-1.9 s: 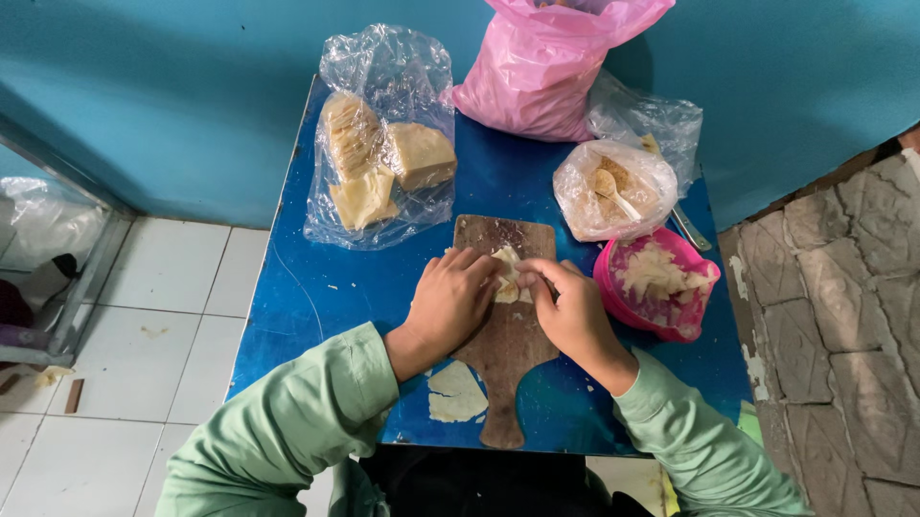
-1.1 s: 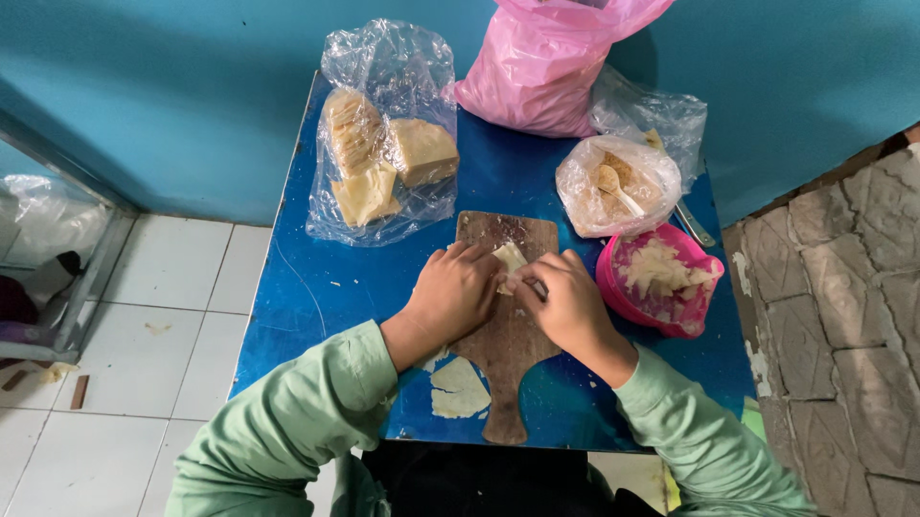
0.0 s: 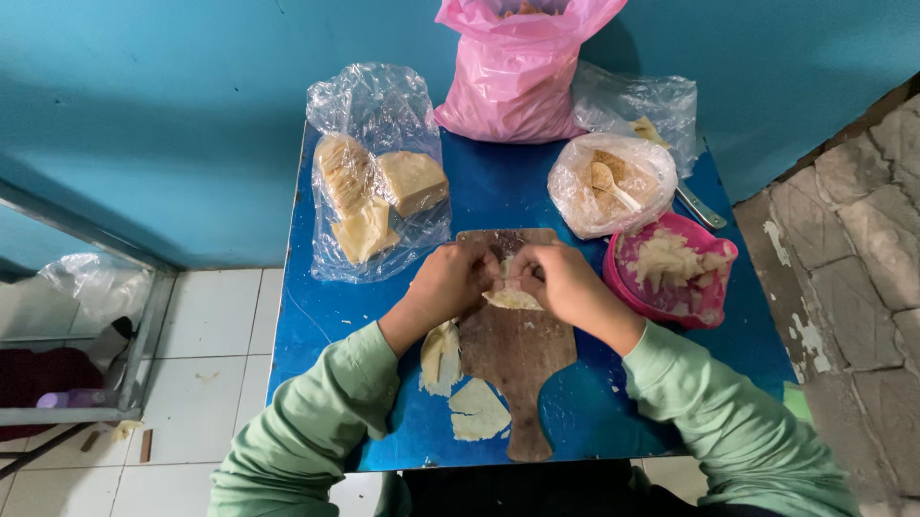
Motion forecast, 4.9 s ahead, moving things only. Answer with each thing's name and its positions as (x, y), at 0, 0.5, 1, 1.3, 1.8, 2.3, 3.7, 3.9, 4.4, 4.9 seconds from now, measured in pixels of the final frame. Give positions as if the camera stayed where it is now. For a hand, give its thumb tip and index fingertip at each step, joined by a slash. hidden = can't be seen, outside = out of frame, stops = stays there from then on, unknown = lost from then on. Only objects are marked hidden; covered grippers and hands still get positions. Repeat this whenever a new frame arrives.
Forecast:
small rolled pastry wrapper: (503, 270) (507, 267) (501, 270) (504, 263) (510, 194) hidden hidden hidden hidden hidden
triangular pastry wrapper: (513, 300) (513, 300) (513, 300) (513, 300) (513, 300) (513, 300) (513, 300) (513, 300) (513, 300) (524, 283)
white plastic spoon: (614, 188) (614, 188) (614, 188) (614, 188) (614, 188) (614, 188) (638, 180) (612, 220) (538, 301) (610, 187)
left hand: (493, 277)/(495, 273) (490, 283)/(494, 270) (490, 283)/(491, 270) (484, 280)/(493, 254) (493, 279)/(484, 263) (494, 278)/(484, 268) (497, 287)/(484, 285) (494, 295)/(481, 292) (500, 297)/(489, 294) (514, 298)/(515, 292)
right hand: (509, 281)/(513, 275) (528, 280)/(513, 273) (518, 274)/(510, 269) (521, 275)/(504, 260) (515, 186)/(513, 183) outside/(612, 3) (675, 168)/(663, 164) (663, 215)/(649, 208) (592, 325)/(566, 306) (629, 229)/(625, 200)

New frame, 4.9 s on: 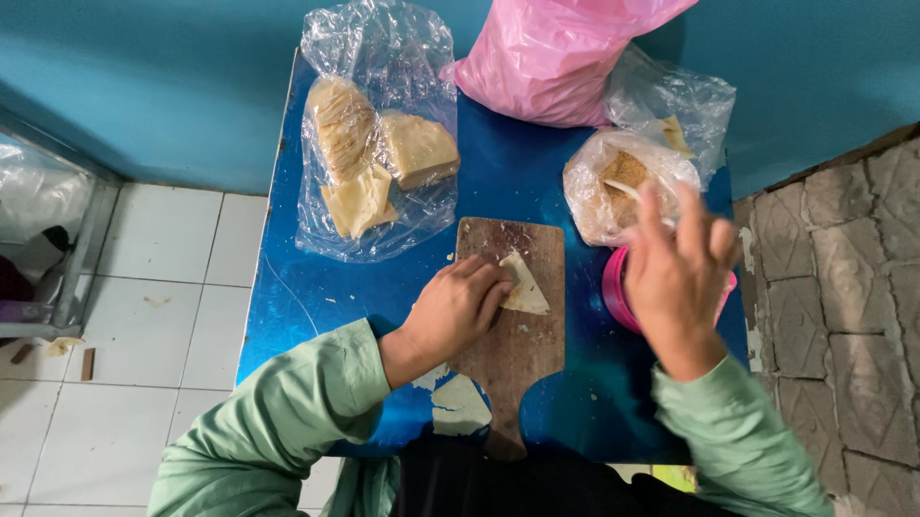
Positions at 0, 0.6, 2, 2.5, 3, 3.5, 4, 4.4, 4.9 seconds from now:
triangular pastry wrapper: (522, 286) (514, 283) (511, 273) (514, 271) (513, 267) (511, 266) (514, 259) (510, 245) (533, 195)
left hand: (503, 288)/(505, 281) (500, 291)/(505, 275) (495, 311)/(499, 282) (499, 284)/(494, 276) (497, 288)/(504, 274) (491, 279)/(507, 265) (491, 276)/(500, 259) (485, 289)/(493, 265) (457, 394)/(487, 368)
right hand: (635, 239)/(639, 208) (533, 299)/(538, 285) (521, 306)/(520, 289) (520, 288)/(525, 282) (519, 285)/(513, 277) (527, 282)/(519, 269) (539, 278)/(521, 259) (531, 271)/(524, 231) (546, 206)/(551, 197)

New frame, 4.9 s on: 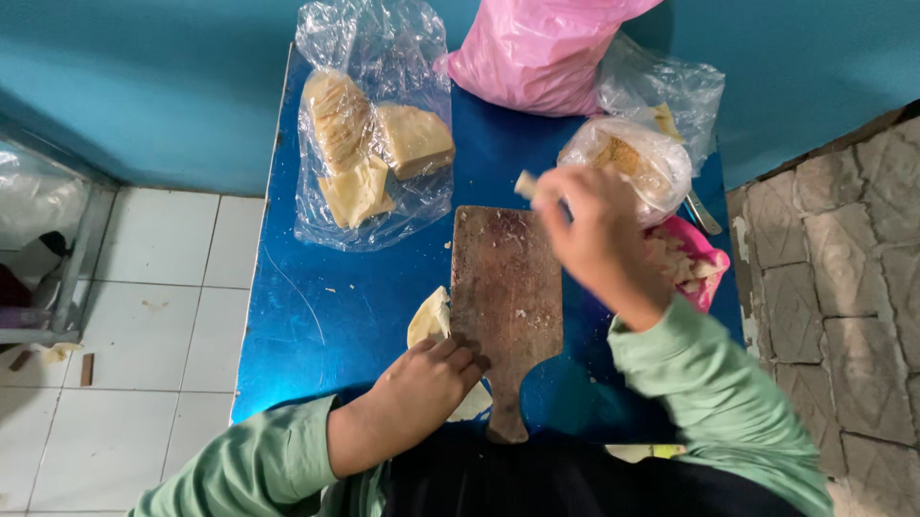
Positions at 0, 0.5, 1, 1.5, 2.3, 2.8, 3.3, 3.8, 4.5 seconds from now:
white plastic spoon: (630, 185) (630, 185) (626, 181) (617, 170) (629, 172) (637, 174) stops
torn pastry wrapper piece: (471, 401) (498, 360) (533, 301) (509, 325) (474, 340) (477, 323) (481, 306) (484, 289) (478, 307)
left hand: (456, 389)/(485, 362) (479, 365)/(480, 342) (519, 298)/(526, 257) (508, 319)/(524, 303) (440, 322)/(453, 321) (363, 244)/(394, 227) (336, 176)/(331, 176) (477, 297)/(467, 254) (368, 235)/(372, 234)
right hand: (541, 199)/(546, 190) outside (615, 200)/(623, 176) (628, 167)/(628, 170) (614, 204)/(623, 179) (563, 256)/(566, 224) (551, 269)/(551, 240) (489, 289)/(480, 258) (365, 182)/(355, 180)

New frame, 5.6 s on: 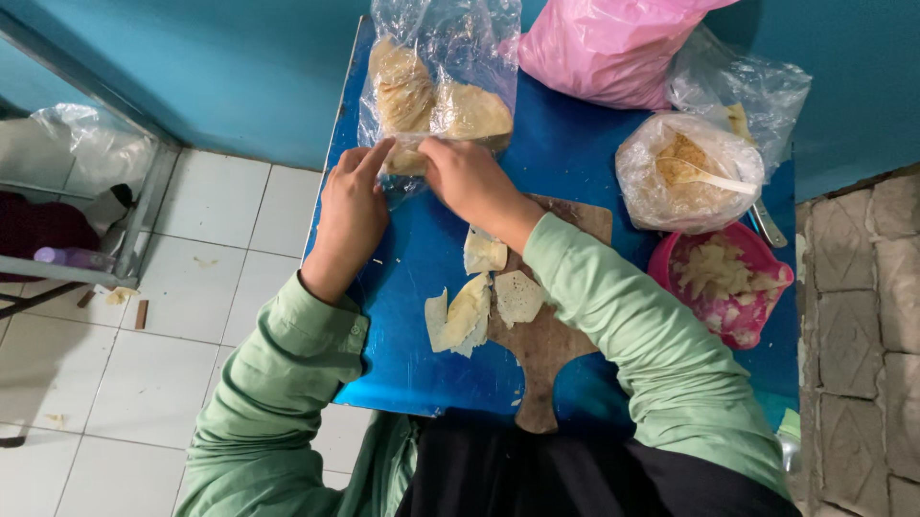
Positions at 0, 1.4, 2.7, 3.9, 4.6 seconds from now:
torn pastry wrapper piece: (517, 297) (510, 363) (537, 376) stops
pastry wrapper scraps: (459, 317) (487, 382) (473, 389) stops
small stack of pastry wrappers: (407, 158) (559, 297) (562, 240) (512, 218) (538, 241)
left hand: (371, 189)/(390, 140) (505, 359)/(508, 327) (530, 234)/(564, 224) (496, 231)/(496, 195) (538, 264)/(541, 223)
right hand: (406, 152)/(404, 142) (579, 296)/(565, 292) (583, 261)/(576, 234) (595, 228)/(599, 222) (552, 260)/(562, 239)

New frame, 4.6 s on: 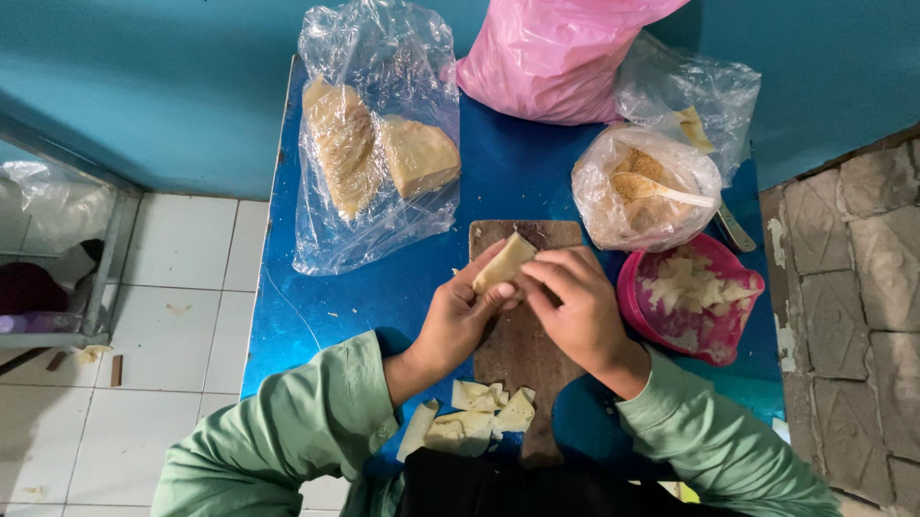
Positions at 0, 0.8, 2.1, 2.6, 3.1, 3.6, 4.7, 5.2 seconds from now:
small stack of pastry wrappers: (503, 264) (468, 241) (476, 243) (495, 266) (473, 248) (470, 245) (468, 262) (484, 261)
thin pastry wrapper sheet: (541, 229) (528, 243) stops
left hand: (507, 287)/(506, 243) (459, 254)/(458, 218) (468, 256)/(468, 221) (496, 277)/(498, 242) (466, 261)/(462, 226) (464, 255)/(460, 222) (449, 251)/(462, 242) (459, 255)/(478, 245)
right hand: (519, 283)/(526, 262) (524, 284)/(523, 270) (555, 245)/(548, 236) (524, 271)/(523, 260) (569, 244)/(568, 236) (524, 289)/(528, 279) (534, 270)/(542, 263) (540, 275)/(544, 272)

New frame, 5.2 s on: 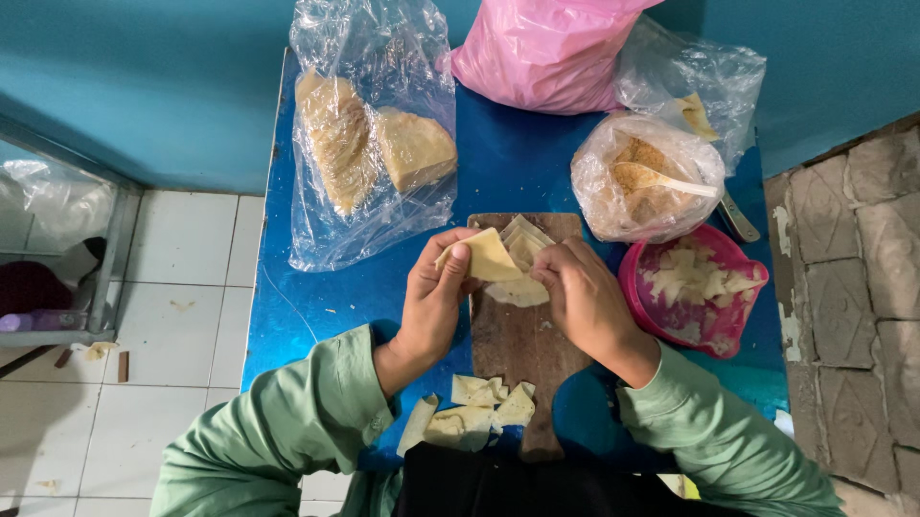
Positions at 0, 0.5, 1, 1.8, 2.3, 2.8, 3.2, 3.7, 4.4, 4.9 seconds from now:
small stack of pastry wrappers: (483, 257) (478, 254) (502, 279) (481, 263) (461, 249) (434, 234) (423, 242) (423, 242) (423, 242) hidden
thin pastry wrapper sheet: hidden hidden hidden (520, 301) (514, 302) (516, 303) (520, 300) (506, 271) (532, 274) (527, 270)
left hand: (458, 251)/(477, 240) (454, 248)/(475, 236) (499, 284)/(506, 258) (474, 259)/(479, 237) (462, 253)/(450, 216) (454, 265)/(451, 225) (493, 312)/(476, 303) (477, 280)/(481, 251) (470, 263)/(461, 224) (451, 250)/(441, 219)
right hand: (540, 270)/(544, 266) (540, 260)/(546, 255) (528, 278)/(538, 271) (542, 294)/(544, 288) (542, 289)/(550, 282) (551, 287)/(556, 279) (555, 280)/(551, 274) (542, 276)/(547, 270) (535, 301)/(540, 288) (533, 298)/(538, 295)

